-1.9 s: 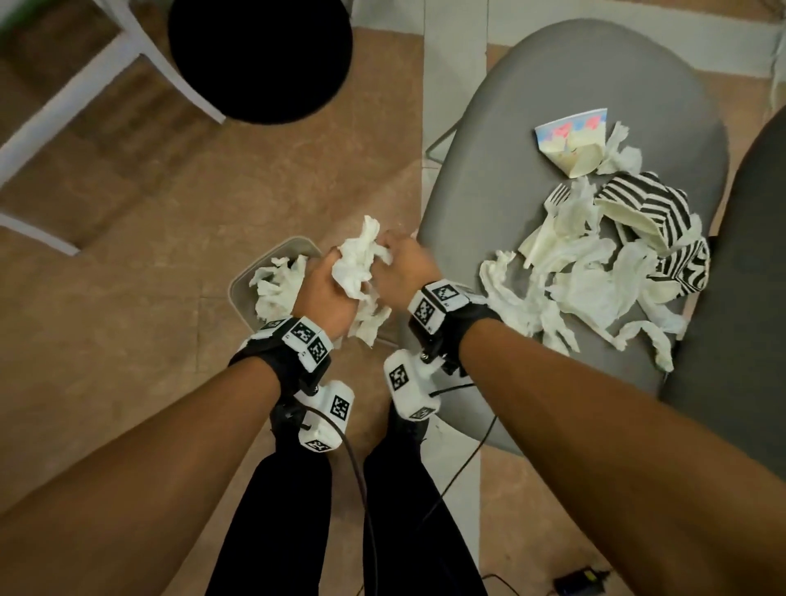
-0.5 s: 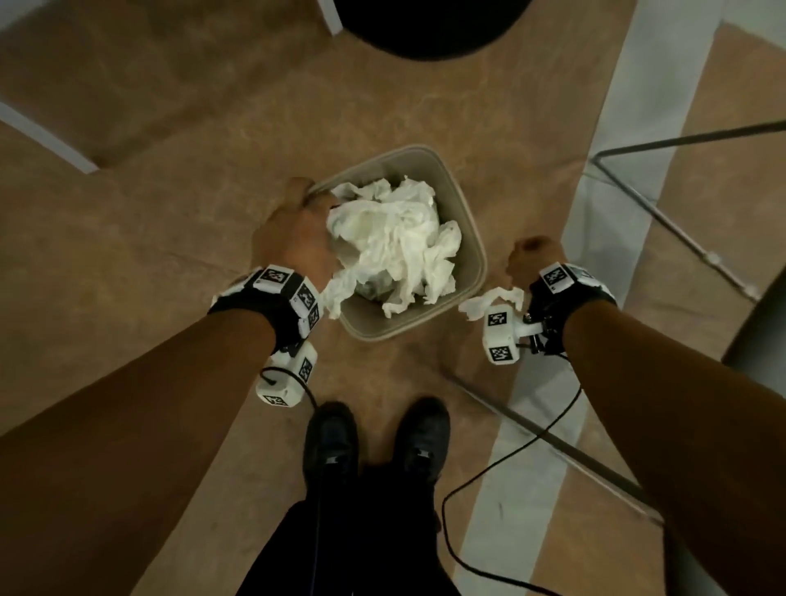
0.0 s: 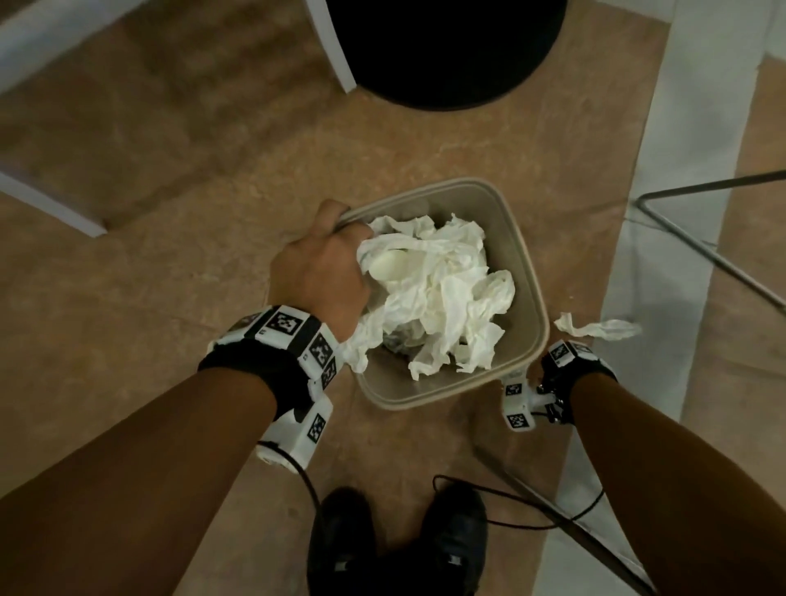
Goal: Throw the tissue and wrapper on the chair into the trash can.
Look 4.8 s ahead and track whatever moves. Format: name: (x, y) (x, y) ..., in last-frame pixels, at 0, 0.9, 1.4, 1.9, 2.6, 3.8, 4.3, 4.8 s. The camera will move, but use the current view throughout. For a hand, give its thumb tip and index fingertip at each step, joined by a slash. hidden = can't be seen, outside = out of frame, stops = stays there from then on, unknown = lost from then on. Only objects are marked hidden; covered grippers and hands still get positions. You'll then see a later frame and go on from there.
twisted white tissue strip: (598, 328) (511, 324) (391, 319) hidden hidden hidden hidden hidden
left hand: (357, 269)/(367, 240) (365, 294)/(373, 269) (328, 381)/(324, 349) (350, 471)/(370, 430) outside outside outside unknown
right hand: (529, 370)/(546, 341) (538, 337)/(544, 330) (433, 375)/(414, 375) (427, 509)/(426, 457) outside outside outside outside

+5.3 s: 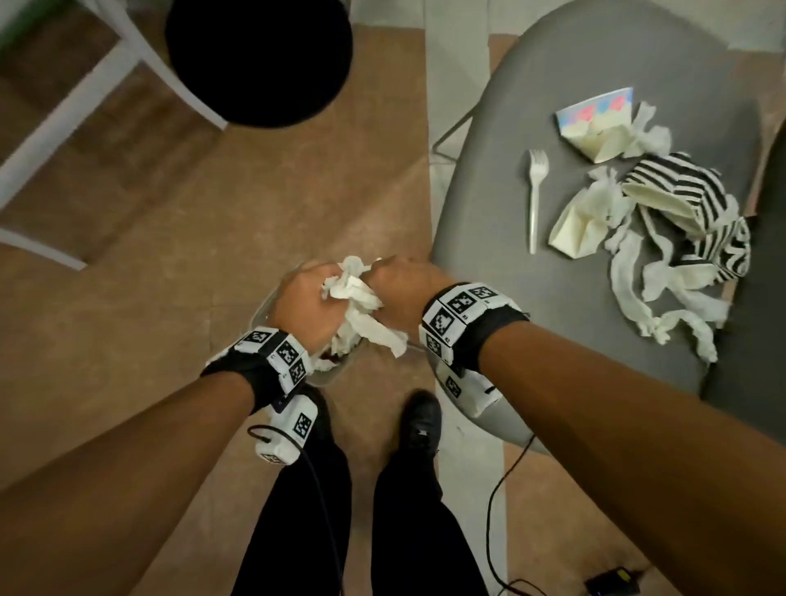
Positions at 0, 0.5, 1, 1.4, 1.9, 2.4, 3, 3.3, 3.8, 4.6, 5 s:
bunch of torn white tissues: (356, 301) (307, 308) (305, 319) (317, 311) (317, 311) (317, 311) (317, 311) (317, 311) (317, 311) (317, 311) hidden
small white tissue scrap: hidden (372, 299) (372, 299) (358, 298) (341, 296) hidden hidden hidden hidden hidden hidden
crushed white cup with tissue: (589, 215) (589, 215) (589, 215) (589, 215) (589, 215) (589, 215) (589, 215) (608, 214) (589, 225) (574, 262) (550, 227)
white plastic fork: (536, 197) (536, 197) (536, 197) (536, 197) (536, 197) (536, 197) (536, 197) (536, 197) (536, 197) (536, 197) (553, 175)
zebra-striped wrapper bunched with tissues: (722, 249) (722, 249) (722, 249) (722, 249) (722, 249) (722, 249) (722, 249) (722, 249) (714, 241) (672, 254) (602, 287)
left hand: (341, 289)/(348, 296) (305, 332)/(292, 292) (274, 325)/(283, 311) (279, 338)/(280, 316) (279, 342)/(273, 313) (290, 319)/(293, 292) (573, 261)/(586, 226) (602, 266)/(624, 210) (584, 252)/(584, 222) (575, 285)/(566, 286) (567, 261)/(560, 226)
right hand: (381, 305)/(375, 295) (331, 314)/(329, 313) (332, 313)/(316, 295) (374, 308)/(379, 292) (320, 326)/(318, 319) (329, 277)/(325, 273) (632, 296)/(660, 262) (648, 305)/(629, 289) (736, 252)/(768, 231) (715, 251)/(718, 253) (630, 270)/(630, 282)

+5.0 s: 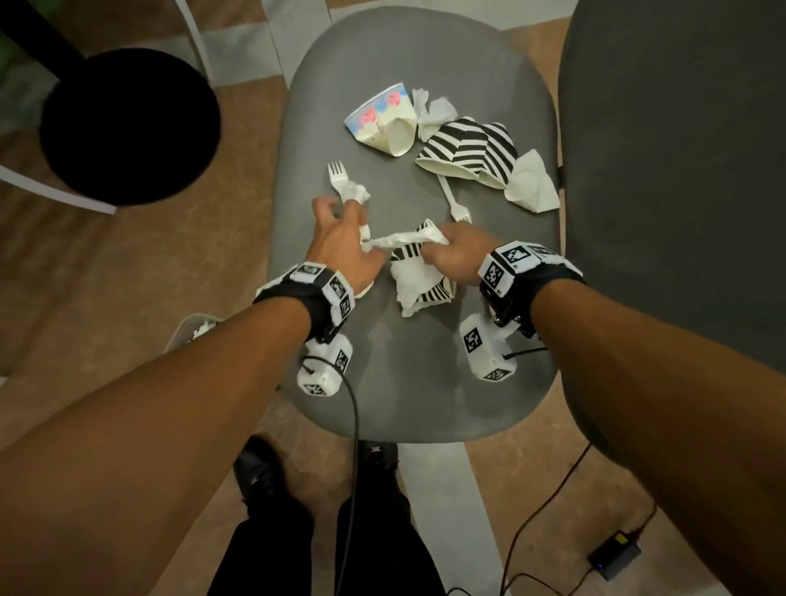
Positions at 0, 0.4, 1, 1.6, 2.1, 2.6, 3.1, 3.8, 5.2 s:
white plastic fork: (340, 182) (268, 232) (166, 303) (198, 327) (208, 344) hidden hidden hidden hidden
zebra-striped wrapper bunched with tissues: (420, 268) (407, 271) (179, 338) (201, 359) (211, 374) (224, 379) stops
zebra-striped wrapper with white napkin: (489, 152) (489, 152) (489, 152) (489, 152) (489, 152) (489, 152) (489, 152) (494, 151) (294, 258)
left hand: (377, 254)/(362, 225) (369, 249)/(364, 245) (181, 359)/(180, 354) (206, 376)/(209, 362) (184, 378)/(193, 370) (155, 357)/(158, 347) (342, 219)/(348, 209) (477, 174)/(482, 100) (303, 303)/(273, 226)
right hand: (425, 247)/(432, 258) (417, 264)/(429, 270) (195, 326)/(199, 310) (210, 366)/(225, 340) (222, 380)/(233, 371) (183, 359)/(208, 350) (422, 240)/(429, 232) (535, 189)/(545, 175) (274, 273)/(289, 268)

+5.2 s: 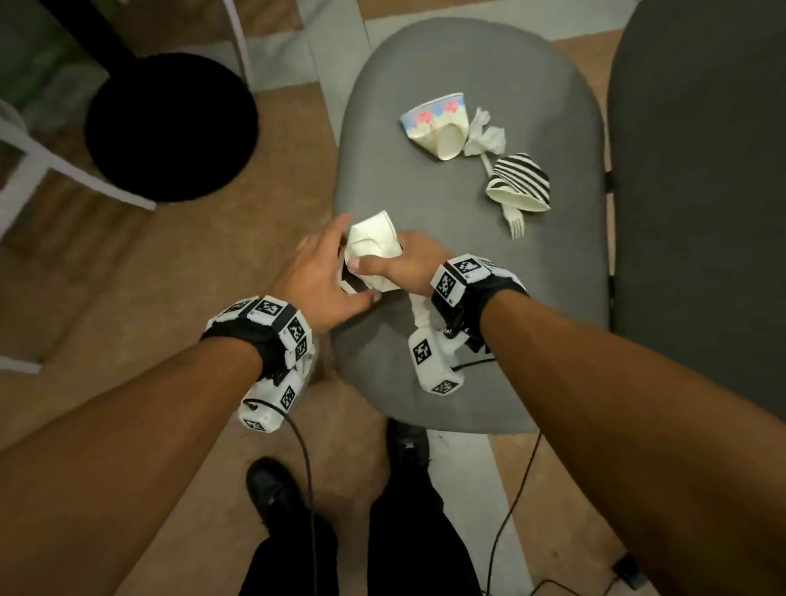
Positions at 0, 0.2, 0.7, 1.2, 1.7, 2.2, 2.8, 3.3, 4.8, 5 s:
zebra-striped wrapper with white napkin: (371, 249) (257, 286) (237, 364) (276, 370) (279, 372) (279, 372) (279, 372) (279, 372) hidden hidden
crushed zebra-striped paper cup: (519, 182) (519, 182) (519, 182) (519, 182) (519, 182) (519, 182) (521, 174) (503, 186) (260, 373) (243, 365)
crushed floral paper cup with tissue: (437, 125) (437, 125) (437, 125) (437, 125) (437, 125) (437, 125) (427, 116) (422, 135) (249, 363) (242, 380)
left hand: (379, 292)/(352, 218) (289, 322)/(252, 242) (208, 395)/(195, 377) (217, 392)/(219, 375) (224, 384)/(217, 376) (263, 268)/(263, 255) (478, 166)/(502, 116) (454, 163)/(464, 148) (257, 367)/(241, 351) (225, 384)/(225, 368)
right hand: (356, 261)/(366, 258) (254, 297)/(269, 287) (246, 353)/(259, 330) (283, 355)/(280, 334) (249, 359)/(264, 327) (270, 258)/(264, 260) (526, 167)/(542, 150) (484, 188)/(500, 192) (278, 362)/(289, 341) (273, 359)/(278, 337)

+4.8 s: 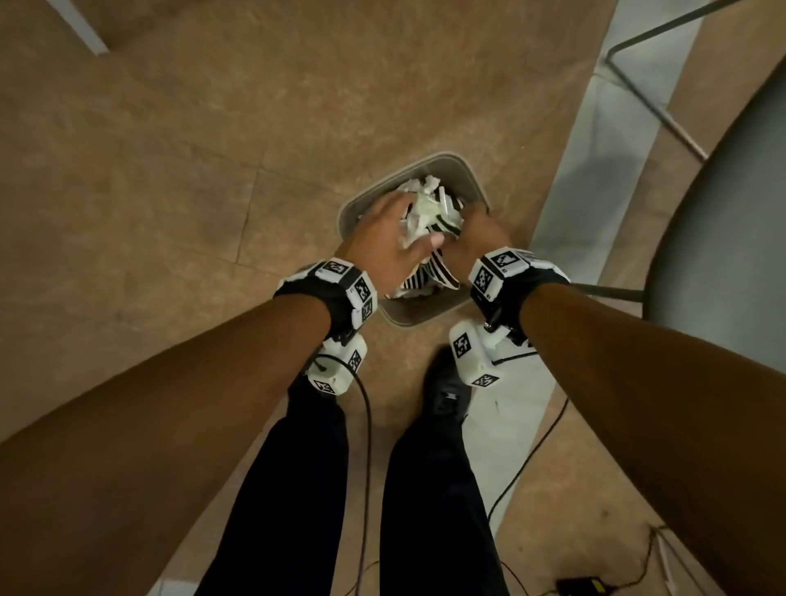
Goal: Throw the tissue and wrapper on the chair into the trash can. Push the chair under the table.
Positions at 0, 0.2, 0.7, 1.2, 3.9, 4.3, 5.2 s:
crushed zebra-striped paper cup: (440, 246) (438, 226) (406, 268) hidden (507, 353) (507, 353) hidden
crushed floral paper cup with tissue: (415, 219) (397, 236) (382, 214) stops
left hand: (436, 234)/(414, 197) (380, 229)/(387, 207) (347, 233)/(361, 213) (327, 208)/(341, 189) unknown
right hand: (444, 239)/(464, 221) (450, 234)/(464, 208) (398, 242)/(398, 225) (388, 233)/(388, 217) unknown

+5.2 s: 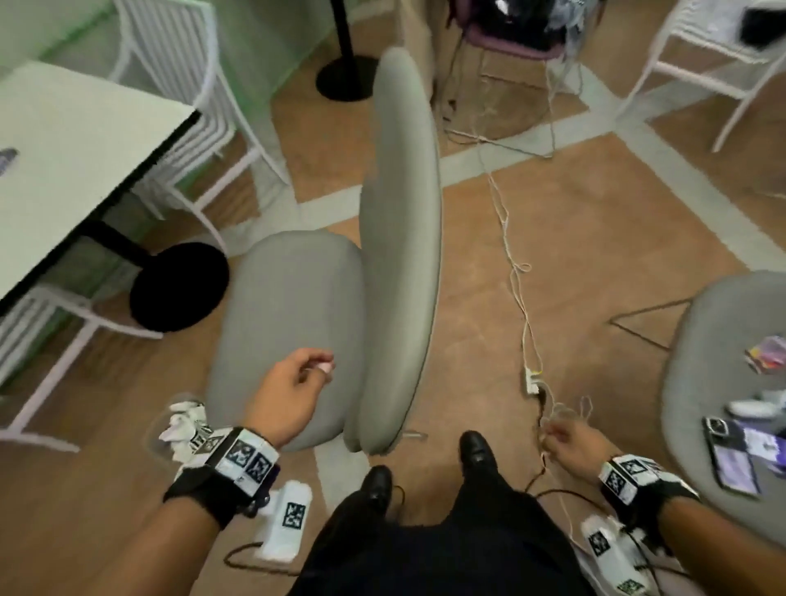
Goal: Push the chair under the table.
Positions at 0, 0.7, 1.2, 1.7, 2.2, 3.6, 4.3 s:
gray padded chair: (325, 326) (318, 304) (319, 304) (302, 305) (289, 306) (216, 277) (184, 260)
left hand: (323, 367)/(331, 364) (455, 280)/(413, 285) (428, 293)/(406, 290) (347, 340)/(322, 323) (262, 314)/(247, 382) (48, 255)/(60, 283) outside
right hand: (543, 451)/(542, 456) (410, 157)/(406, 165) (384, 161)/(427, 168) (339, 195)/(383, 209) (331, 208)/(360, 211) (180, 132)/(215, 136) (102, 107)/(140, 114)

